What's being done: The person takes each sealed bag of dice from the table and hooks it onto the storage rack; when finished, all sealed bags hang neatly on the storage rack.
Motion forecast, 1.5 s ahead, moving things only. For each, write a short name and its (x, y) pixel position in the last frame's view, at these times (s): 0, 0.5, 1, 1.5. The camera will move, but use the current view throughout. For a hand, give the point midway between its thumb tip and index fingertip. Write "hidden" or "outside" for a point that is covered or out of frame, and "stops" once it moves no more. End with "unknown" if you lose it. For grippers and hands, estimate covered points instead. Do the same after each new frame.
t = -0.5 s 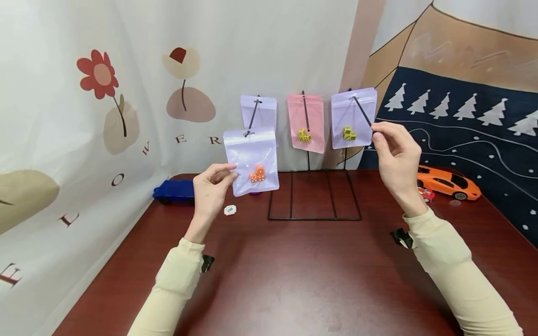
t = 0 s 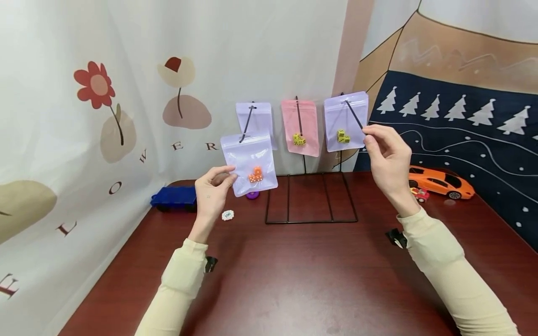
lavender sealed bag with orange dice: (250, 163) (252, 154) (254, 145) (255, 139)
left hand: (228, 171) (231, 162) (234, 151) (236, 145)

